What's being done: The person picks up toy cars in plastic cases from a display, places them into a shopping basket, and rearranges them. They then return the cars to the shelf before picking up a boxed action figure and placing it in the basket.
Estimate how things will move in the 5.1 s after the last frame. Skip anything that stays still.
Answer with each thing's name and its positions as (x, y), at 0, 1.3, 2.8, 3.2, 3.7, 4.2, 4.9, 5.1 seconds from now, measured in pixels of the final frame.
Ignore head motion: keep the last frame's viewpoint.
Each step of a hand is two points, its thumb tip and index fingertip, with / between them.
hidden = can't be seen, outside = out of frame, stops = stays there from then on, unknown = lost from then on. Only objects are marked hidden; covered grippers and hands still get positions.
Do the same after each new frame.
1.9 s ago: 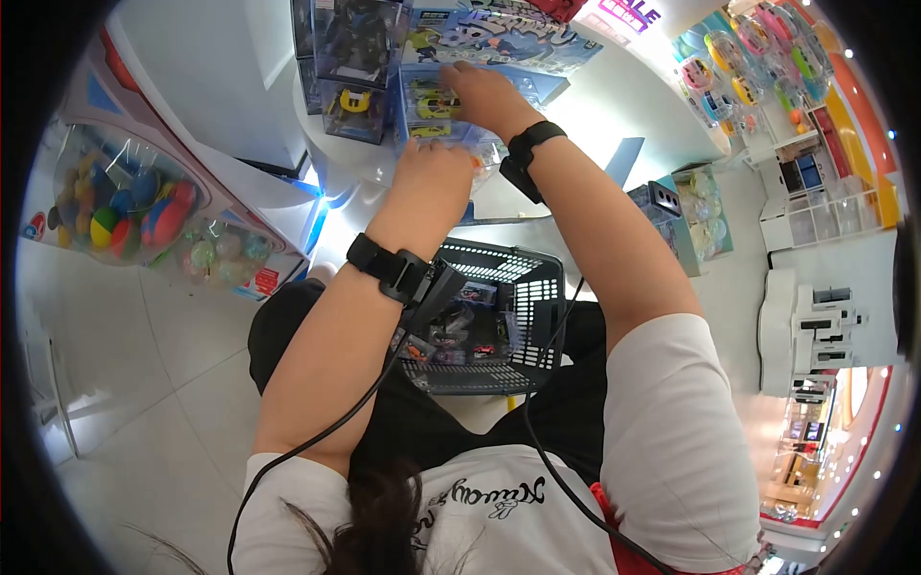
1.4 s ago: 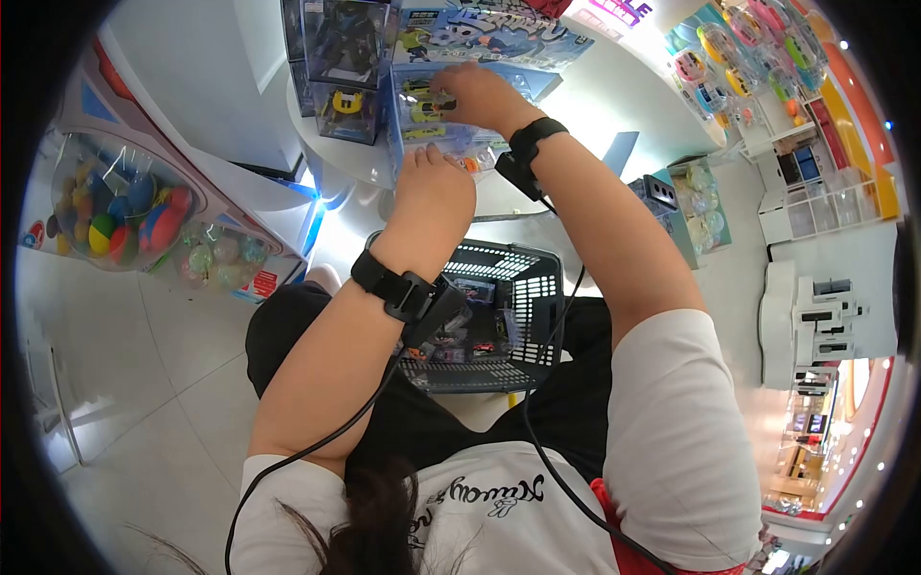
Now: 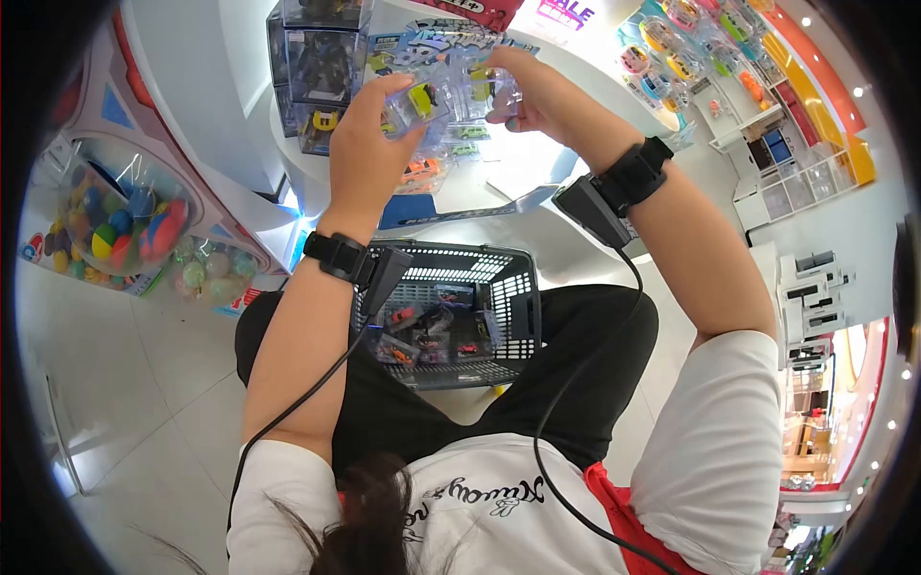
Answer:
yellow toy car in clear case: (482, 86) (418, 82) (391, 119) hidden hidden hidden hidden hidden
orange toy car in clear case: (420, 168) (420, 168) (406, 165) (396, 134) (400, 138) hidden hidden hidden
left hand: (420, 123)/(408, 79) (338, 89)/(319, 72) (330, 93)/(337, 77) (319, 95)/(327, 78) (338, 106)/(346, 90) (417, 292)/(435, 298) (386, 353)/(389, 336) (381, 349)/(386, 329)
right hand: (485, 56)/(481, 71) (436, 93)/(417, 57) (429, 177)/(404, 154) (413, 137)/(399, 118) (417, 132)/(417, 109) (497, 274)/(490, 280) (476, 341)/(471, 333) (477, 345)/(470, 339)

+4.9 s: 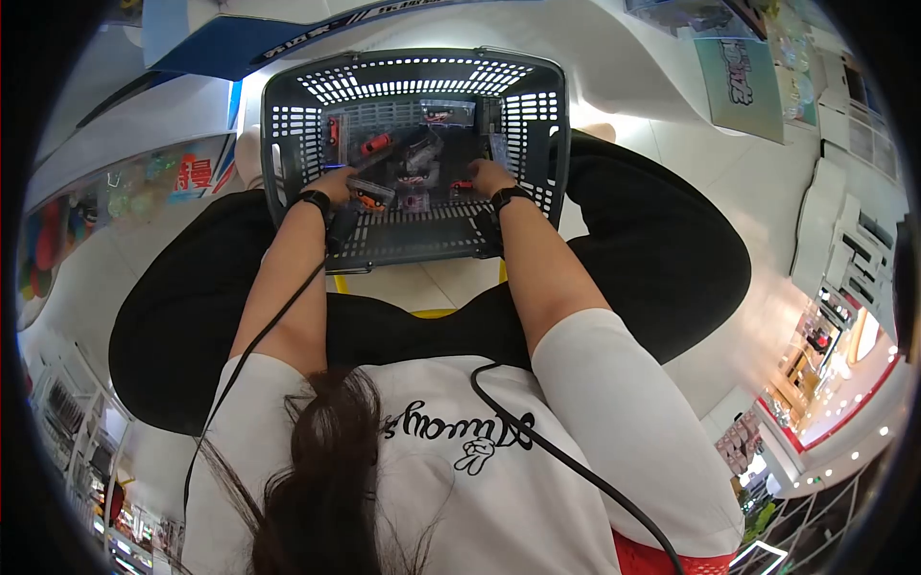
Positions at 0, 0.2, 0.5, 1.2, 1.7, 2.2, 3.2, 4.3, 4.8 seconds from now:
yellow and black toy car in clear case: (498, 149) (498, 149) (498, 149) (498, 149) (498, 149) (496, 168) hidden hidden hidden
orange toy car in clear case: (370, 197) (372, 198) (374, 202) (359, 206) (353, 168) stops
dark toy car in clear case: (489, 115) (489, 115) (489, 115) (489, 115) (489, 115) (489, 115) (480, 108) (487, 125) (380, 119)
left hand: (350, 201)/(357, 175) (339, 202)/(350, 170) (347, 208)/(362, 186) (341, 213)/(343, 197) (338, 167)/(336, 156) (406, 207)/(424, 181) (402, 184)/(402, 162) (396, 143)/(381, 136) (374, 125)/(366, 99)
right hand: (474, 180)/(469, 167) (474, 187)/(466, 176) (474, 191)/(469, 176) (477, 188)/(476, 173) (475, 191)/(474, 183) (499, 154)/(498, 137) (476, 118)/(500, 100) (507, 132)/(476, 143) (457, 125)/(462, 126)

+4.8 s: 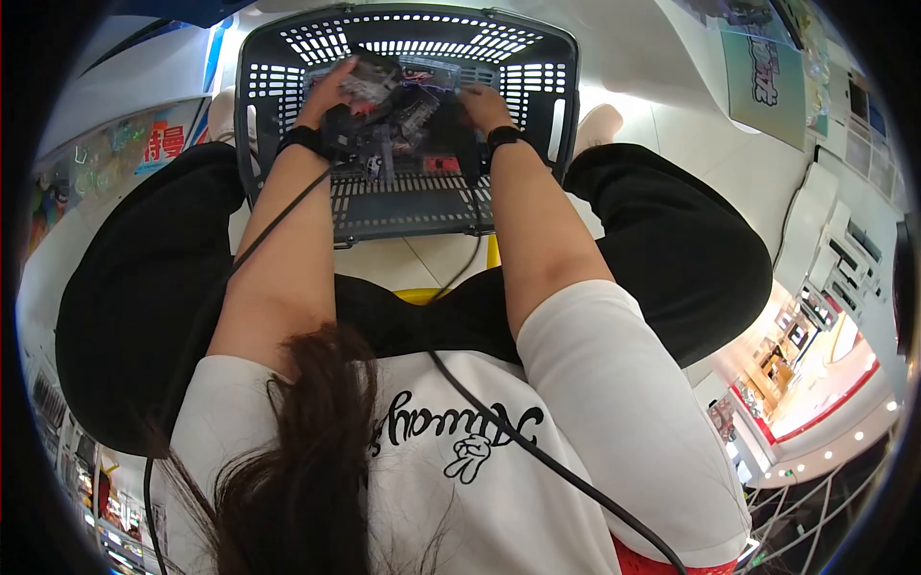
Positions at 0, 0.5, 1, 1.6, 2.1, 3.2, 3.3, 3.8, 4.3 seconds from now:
yellow and black toy car in clear case: hidden (476, 127) (450, 62) (439, 92) (443, 85) hidden hidden hidden hidden
dark toy car in clear case: (370, 81) (304, 82) (330, 83) (354, 82) hidden (361, 78) stops
left hand: (362, 86)/(355, 59) (281, 68)/(296, 66) (326, 98)/(314, 83) (342, 94)/(329, 97) (365, 92)/(367, 78) unknown
right hand: (455, 90)/(459, 92) (473, 134)/(491, 109) (488, 74)/(477, 43) (472, 104)/(461, 77) (476, 103)/(466, 70) (593, 72)/outside (496, 75)/outside (316, 212)/(199, 120) unknown

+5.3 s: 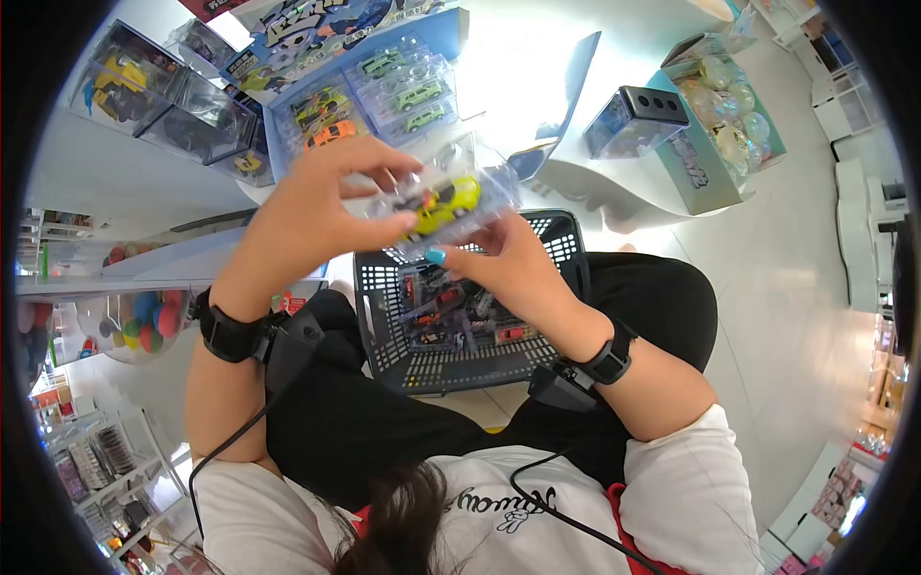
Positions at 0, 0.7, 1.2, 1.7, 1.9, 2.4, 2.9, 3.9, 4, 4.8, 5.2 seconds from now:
yellow and black toy car in clear case: (443, 204) (306, 82) (307, 85) hidden hidden hidden hidden hidden hidden hidden hidden
orange toy car in clear case: (426, 319) (426, 319) (426, 319) (426, 319) (426, 319) (426, 319) (427, 309) (420, 286) (420, 285) (409, 273) (440, 298)
black and white toy car in clear case: (479, 303) (479, 303) (479, 303) (479, 303) (479, 303) (479, 303) (478, 289) (499, 295) (495, 293) (501, 279) (493, 279)
left hand: (399, 221)/(411, 162) (285, 87)/(282, 65) (283, 88)/(285, 64) (334, 183)/(346, 119) (437, 337)/(446, 311) (416, 327)/(416, 301) (421, 325)/(418, 299) (410, 296)/(413, 288) (410, 295)/(413, 287) (393, 270)/(408, 271) (436, 315)/(439, 295)
right hand: (441, 255)/(447, 207) (462, 277)/(451, 249) (466, 275)/(454, 250) (491, 258)/(478, 230) (516, 340)/(502, 311) (498, 331)/(497, 324) (484, 315)/(470, 305) (508, 305)/(514, 286) (498, 304)/(503, 285) (519, 271)/(526, 268) (508, 275)/(520, 264)

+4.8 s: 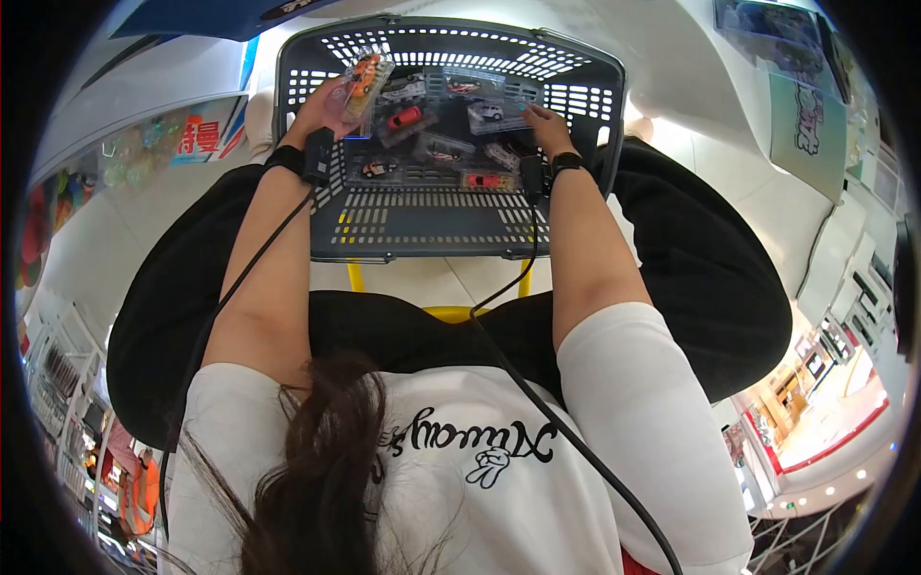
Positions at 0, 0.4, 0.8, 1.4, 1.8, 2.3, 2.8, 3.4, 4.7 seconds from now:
orange toy car in clear case: (364, 83) (401, 122) (412, 121) (572, 511) hidden hidden hidden hidden hidden
left hand: (340, 77)/(362, 80) (390, 145)/(400, 118) (397, 109)/(406, 108) (257, 232)/(366, 147) unknown
right hand: (518, 110)/(525, 108) (503, 110)/(523, 101) (432, 122)/(427, 113) (616, 236)/(558, 164) (701, 192)/(611, 378) (474, 26)/(364, 135) (426, 100)/(364, 210) (586, 137)/(471, 233) (814, 192)/(748, 179)

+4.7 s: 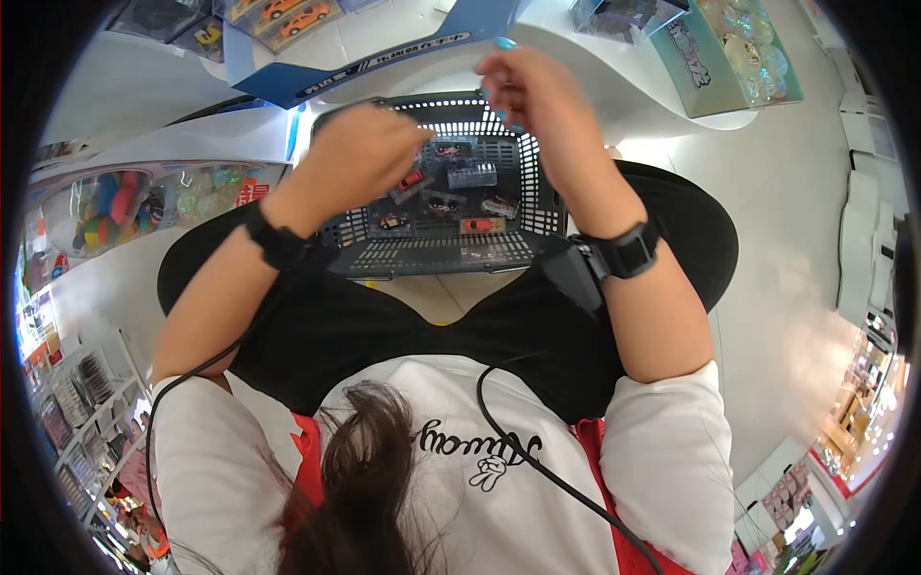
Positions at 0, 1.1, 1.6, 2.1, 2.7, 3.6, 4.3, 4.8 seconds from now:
red toy car in clear case: hidden (377, 174) (376, 168) (374, 159) (364, 155) outside outside outside
red toy car in clear case: (410, 181) (410, 181) (405, 177) (417, 176) (451, 144) (443, 92) (323, 78) (447, 50)
left hand: (402, 147)/(421, 128) (391, 190)/(367, 191) (385, 180)/(363, 175) (353, 168)/(375, 165) (307, 161)/(351, 160) (171, 16)/outside outside outside
right hand: (505, 52)/(478, 78) (438, 194)/(433, 188) (420, 179)/(412, 167) (430, 183)/(427, 169) (481, 188)/(476, 117) (521, 24)/(507, 11) (393, 78)/(413, 10) (501, 63)/(473, 63)

